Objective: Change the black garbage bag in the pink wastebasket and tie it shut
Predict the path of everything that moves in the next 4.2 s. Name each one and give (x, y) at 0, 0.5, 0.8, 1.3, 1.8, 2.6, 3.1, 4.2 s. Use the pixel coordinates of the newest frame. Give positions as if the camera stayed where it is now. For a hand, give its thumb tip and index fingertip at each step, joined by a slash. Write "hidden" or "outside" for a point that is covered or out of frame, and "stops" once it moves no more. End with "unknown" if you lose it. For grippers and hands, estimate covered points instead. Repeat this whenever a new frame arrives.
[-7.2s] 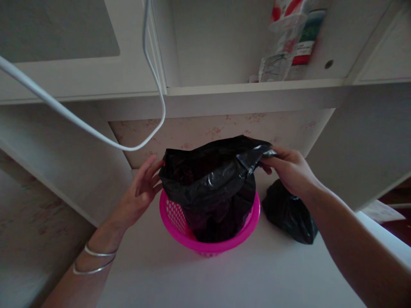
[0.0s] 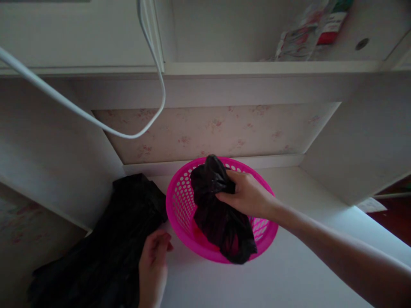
black garbage bag with trash: (222, 212) (220, 219) (217, 216) (216, 214) (220, 211) (225, 203) (217, 194) (227, 219)
left hand: (168, 235)/(167, 236) (213, 208)/(214, 204) (212, 200)/(211, 204) (205, 200)/(204, 206) (209, 205)/(210, 202) (200, 200)/(200, 201) (141, 165)/(139, 158) (180, 259)/(184, 265)
right hand: (222, 193)/(219, 188) (218, 211)/(211, 198) (228, 202)/(219, 194) (233, 188)/(230, 191) (228, 194)/(222, 194) (259, 168)/(254, 163) (299, 147)/(296, 148) (281, 234)/(286, 246)

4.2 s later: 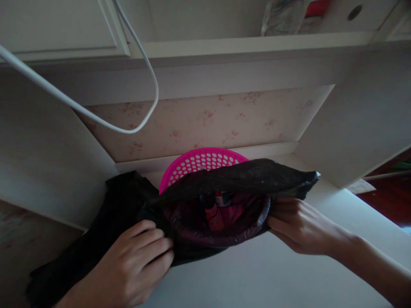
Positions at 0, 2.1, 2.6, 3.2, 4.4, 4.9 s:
black garbage bag with trash: (218, 210) (215, 199) stops
left hand: (168, 253)/(173, 258) (169, 198)/(168, 194) (212, 244)/(207, 228) (172, 240)/(164, 222) (190, 236)/(192, 230) (191, 237)/(193, 230)
right hand: (269, 221)/(274, 232) (252, 164)/(252, 169) (245, 238)/(240, 223) (270, 213)/(268, 199) unknown

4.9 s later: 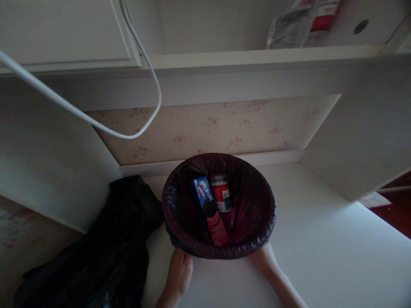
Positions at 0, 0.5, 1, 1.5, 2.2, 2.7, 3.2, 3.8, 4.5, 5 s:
black garbage bag with trash: (220, 206) (220, 206) (217, 207) (219, 203) (217, 199) (217, 199) (218, 196) (217, 193) (219, 187) (218, 187)
left hand: (191, 247)/(194, 239) (184, 248)/(186, 242) (147, 269)/(161, 245) (131, 258)/(149, 214) (170, 205)/(169, 194) (174, 197)/(176, 192) (176, 194)/(174, 188) (180, 192)/(178, 189) (165, 163)/(161, 163) (169, 156)/(166, 148)

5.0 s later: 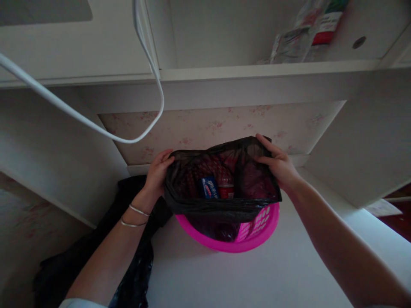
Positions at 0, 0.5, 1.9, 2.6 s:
black garbage bag with trash: (222, 188) (220, 190) (224, 189) (214, 193)
left hand: (177, 157)/(174, 150) (138, 161)/(137, 151) (205, 198)/(200, 150) (224, 168)/(211, 167)
right hand: (251, 158)/(255, 135) (309, 159)/(305, 149) (238, 175)/(236, 172) (219, 218)/(203, 177)

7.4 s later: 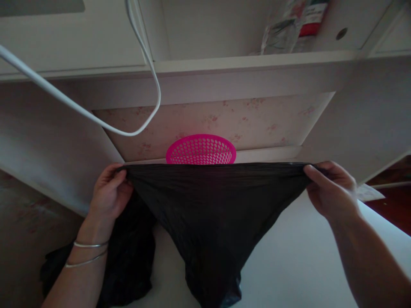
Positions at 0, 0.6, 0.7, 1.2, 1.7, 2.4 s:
black garbage bag with trash: (213, 222) (211, 226) (212, 223) (213, 223) (211, 233) (220, 242)
left hand: (127, 168)/(119, 165) (144, 175)/(146, 172) (134, 169)/(136, 167) (151, 182)/(150, 177) (158, 192)/(164, 180) (216, 192)/(216, 197)
right hand: (305, 166)/(315, 171) (284, 177)/(281, 170) (296, 168)/(291, 165) (279, 180)/(274, 175) (273, 191)/(260, 174) (243, 197)/(222, 202)

